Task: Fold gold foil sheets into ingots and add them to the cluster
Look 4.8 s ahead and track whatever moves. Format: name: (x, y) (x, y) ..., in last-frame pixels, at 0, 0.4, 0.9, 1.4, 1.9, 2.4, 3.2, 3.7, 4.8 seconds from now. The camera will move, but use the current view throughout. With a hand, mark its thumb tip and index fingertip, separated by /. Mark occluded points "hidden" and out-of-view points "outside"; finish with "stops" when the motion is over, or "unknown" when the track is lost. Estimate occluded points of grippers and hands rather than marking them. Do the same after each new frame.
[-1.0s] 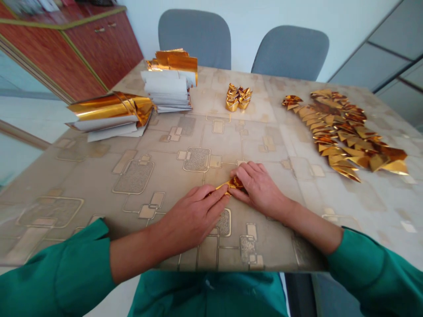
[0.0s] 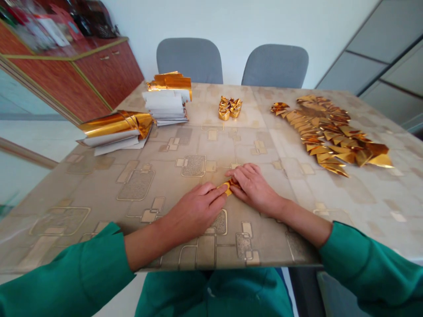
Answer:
folded gold foil sheet: (229, 187) (228, 187) (227, 188) (229, 186) (230, 186) (229, 186) (225, 190) (232, 176) (228, 173)
left hand: (219, 208)/(224, 199) (219, 214)/(227, 198) (219, 214)/(227, 198) (218, 214)/(227, 197) (217, 213)/(228, 195) (220, 213)/(228, 194) (219, 196)/(216, 192) (227, 178)/(226, 185) (227, 173)/(223, 176)
right hand: (231, 183)/(227, 178) (238, 182)/(231, 180) (232, 178)/(228, 173) (231, 184)/(230, 171) (233, 179)/(235, 181) (236, 171)/(235, 174) (226, 189)/(227, 189) (241, 174)/(240, 177) (247, 164)/(242, 152)

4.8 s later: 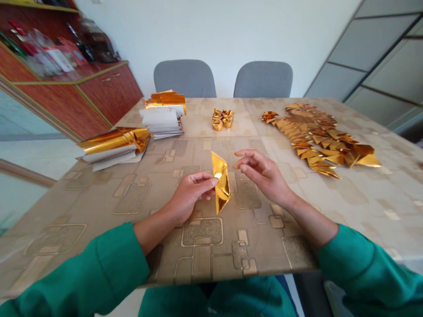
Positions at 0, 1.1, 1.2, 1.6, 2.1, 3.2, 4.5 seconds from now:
left hand: (221, 181)/(217, 184) (223, 186)/(217, 187) (223, 187)/(219, 187) (225, 187)/(219, 189) (225, 187)/(221, 189) (226, 189)/(222, 190) (222, 185)/(221, 185)
right hand: (239, 171)/(234, 160) (230, 189)/(229, 190) (229, 186)/(231, 187) (225, 182)/(234, 184) (226, 185)/(233, 188) (225, 186)/(229, 190) (225, 182)/(231, 185)

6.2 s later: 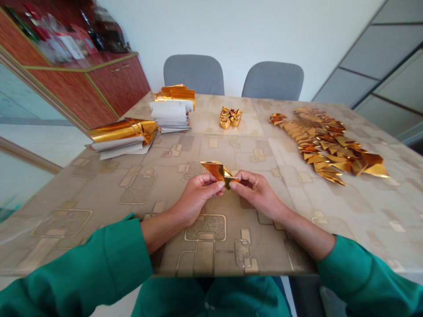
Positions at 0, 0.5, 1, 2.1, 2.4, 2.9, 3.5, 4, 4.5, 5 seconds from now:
folded gold foil sheet: (221, 174) (221, 172) (222, 169) (224, 168) (224, 167) (220, 170) (224, 174) (226, 182) (228, 184) (228, 180)
left hand: (228, 184)/(226, 183) (226, 182)/(215, 181) (225, 181)/(226, 178) (224, 183)/(232, 178) (221, 182)/(228, 179) (217, 173)/(215, 175) (220, 176)/(214, 173) (225, 182)/(220, 179) (228, 186)/(221, 183) (230, 186)/(219, 185)
right hand: (229, 186)/(235, 192) (230, 181)/(237, 190) (229, 182)/(236, 188) (235, 176)/(239, 188) (233, 178)/(239, 190) (238, 172)/(235, 175) (242, 175)/(236, 167) (235, 194)/(228, 191) (234, 199)/(230, 190) (231, 188)/(239, 189)

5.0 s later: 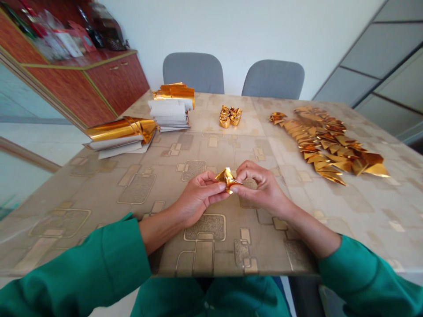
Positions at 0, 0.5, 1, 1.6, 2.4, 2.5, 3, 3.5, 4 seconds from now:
right hand: (231, 187)/(238, 189) (232, 188)/(239, 190) (229, 193)/(237, 194) (231, 187)/(238, 189) (228, 189)/(236, 188) (231, 186)/(236, 184) (226, 186)/(235, 193) (231, 187)/(237, 176) (230, 190)/(229, 186)

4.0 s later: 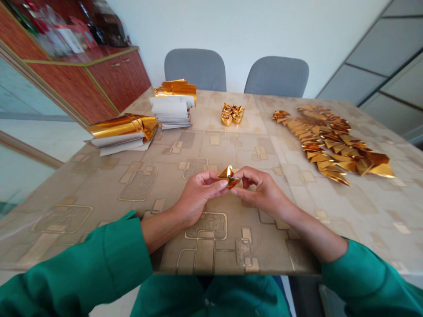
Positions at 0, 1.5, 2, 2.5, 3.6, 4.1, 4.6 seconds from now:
left hand: (230, 182)/(224, 181) (226, 176)/(222, 175) (229, 181)/(228, 179) (230, 181)/(227, 180) (228, 178)/(223, 178) (229, 181)/(226, 181) (222, 175)/(222, 174)
right hand: (231, 189)/(231, 185) (230, 184)/(236, 186) (228, 187)/(234, 194) (233, 182)/(240, 190) (230, 185)/(236, 191) (227, 188)/(229, 195) (232, 182)/(234, 188)

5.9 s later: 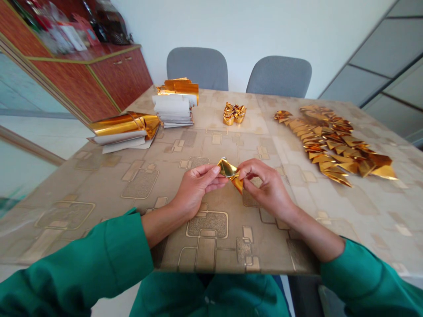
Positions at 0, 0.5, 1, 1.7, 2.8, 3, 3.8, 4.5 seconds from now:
folded gold foil sheet: (231, 173) (230, 179) (230, 184) (230, 181) (232, 173) (232, 175) (231, 177) (227, 171)
left hand: (225, 168)/(224, 172) (226, 170)/(225, 175) (228, 174)/(224, 181) (228, 175)/(226, 179) (231, 178)/(230, 178) (232, 179)/(231, 178) (235, 182)/(231, 183) (226, 174)/(221, 174)
right hand: (243, 179)/(238, 180) (234, 188)/(227, 190) (232, 192)/(227, 193) (233, 193)/(227, 193) (236, 179)/(240, 182) (234, 181)/(237, 183) (233, 178)/(238, 182) (231, 181)/(238, 190)

